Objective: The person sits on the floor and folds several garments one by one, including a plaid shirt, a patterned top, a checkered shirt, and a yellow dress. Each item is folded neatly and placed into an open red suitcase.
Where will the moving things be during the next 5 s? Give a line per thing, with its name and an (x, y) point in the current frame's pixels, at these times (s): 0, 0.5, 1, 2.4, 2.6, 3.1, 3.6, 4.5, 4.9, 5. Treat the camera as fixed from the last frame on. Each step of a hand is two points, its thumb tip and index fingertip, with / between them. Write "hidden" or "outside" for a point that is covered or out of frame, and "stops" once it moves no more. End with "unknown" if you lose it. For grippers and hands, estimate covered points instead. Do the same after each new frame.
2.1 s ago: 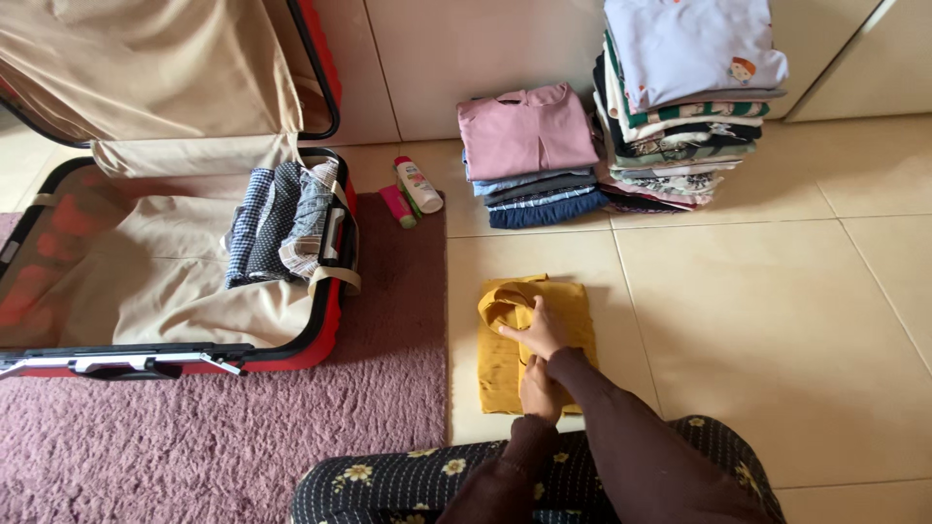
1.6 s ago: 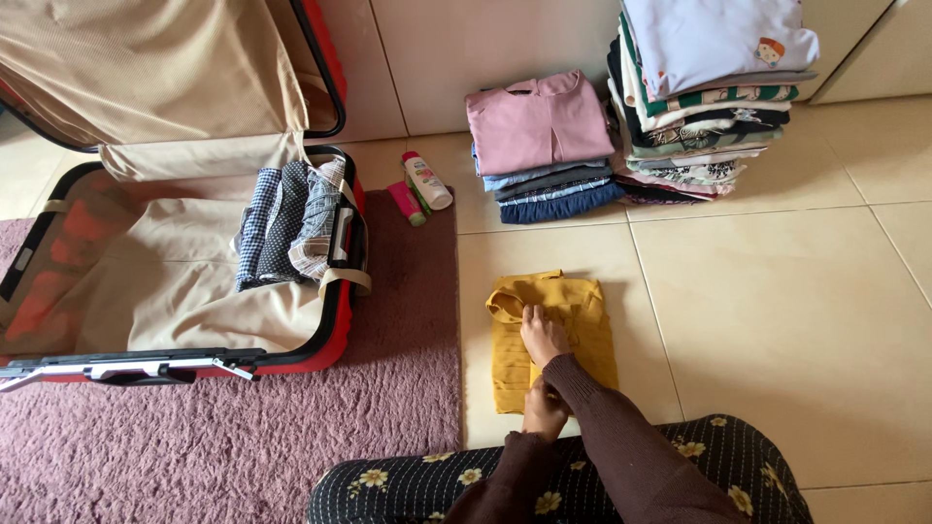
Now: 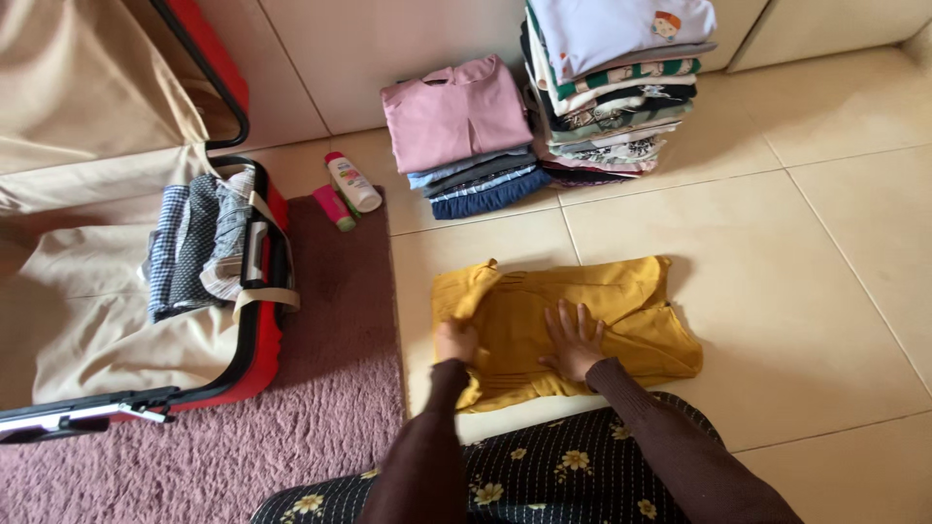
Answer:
mustard yellow dress: (561, 332) (516, 334) (522, 319) (549, 321) (553, 315) (564, 298) (563, 296) (532, 328) (529, 322) (525, 320)
left hand: (469, 329)/(456, 321) (359, 359)/(342, 362) (414, 378)/(382, 382) (479, 402)/(468, 397) (487, 382)/(477, 379) (479, 374)/(483, 343) (485, 351)/(502, 328) (520, 441)/(528, 412) (499, 424)/(517, 394) (499, 410)/(512, 384)
right hand: (537, 360)/(547, 309) (539, 351)/(546, 303) (550, 325)/(548, 281) (475, 447)/(476, 398) (499, 406)/(488, 384) (550, 342)/(563, 337) (539, 368)/(555, 336) (583, 419)/(560, 378) (575, 414)/(557, 396) (575, 405)/(555, 394)

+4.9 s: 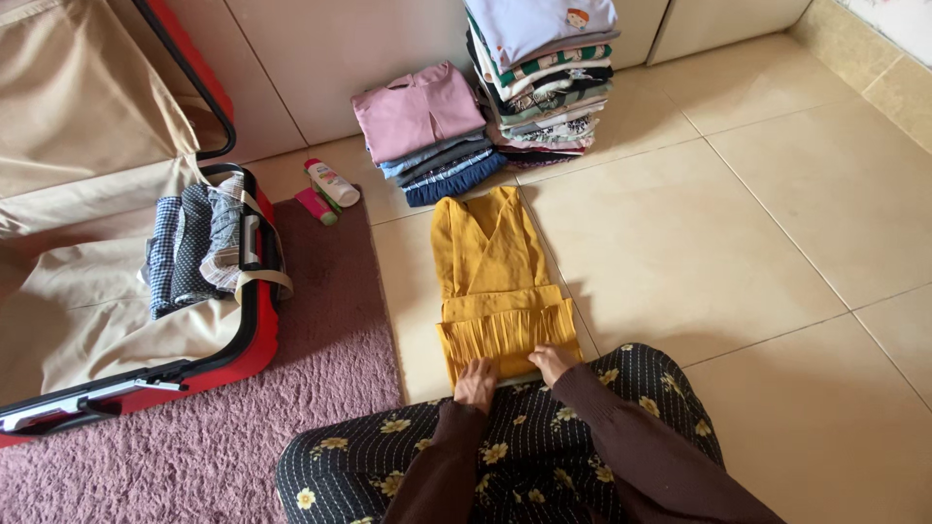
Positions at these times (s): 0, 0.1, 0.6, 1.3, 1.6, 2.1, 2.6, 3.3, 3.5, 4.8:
left hand: (481, 382)/(494, 353) (480, 368)/(489, 342) (483, 359)/(477, 354) (489, 366)/(488, 349) (485, 379)/(490, 346) (480, 358)/(482, 347) (485, 352)/(480, 339) (478, 364)/(487, 335) (480, 365)/(486, 338) (485, 331)/(489, 323)
right hand: (547, 364)/(531, 352) (547, 356)/(529, 349) (540, 354)/(526, 340) (534, 373)/(521, 345) (530, 365)/(519, 337) (539, 346)/(520, 334) (526, 355)/(516, 335) (528, 336)/(514, 329) (527, 336)/(512, 329) (523, 342)/(517, 319)

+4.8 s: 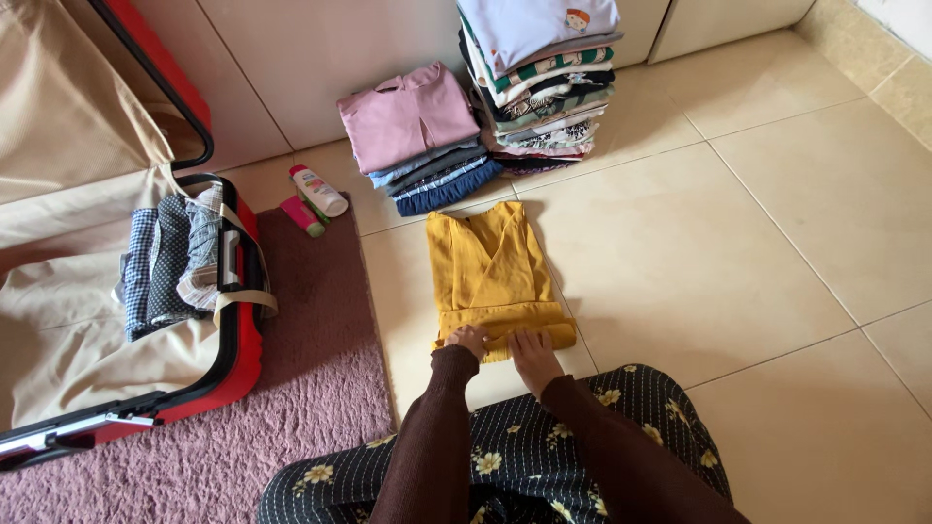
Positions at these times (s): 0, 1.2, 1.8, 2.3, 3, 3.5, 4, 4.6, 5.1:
mustard yellow dress: (495, 285) (486, 295) (487, 290) (485, 297) (488, 309) (485, 309) (483, 315) stops
left hand: (481, 345)/(484, 336) (477, 367)/(478, 339) (476, 351)/(478, 329) (475, 341)/(470, 327) (472, 366)/(473, 336) (483, 357)/(477, 336) (479, 354)/(468, 341) (475, 368)/(469, 338) (488, 364)/(467, 332)
right hand: (521, 357)/(514, 333) (509, 346)/(502, 338) (496, 360)/(501, 326) (494, 357)/(500, 319) (497, 360)/(501, 328) (499, 372)/(501, 326) (514, 346)/(494, 321) (492, 368)/(493, 327) (487, 379)/(485, 327)

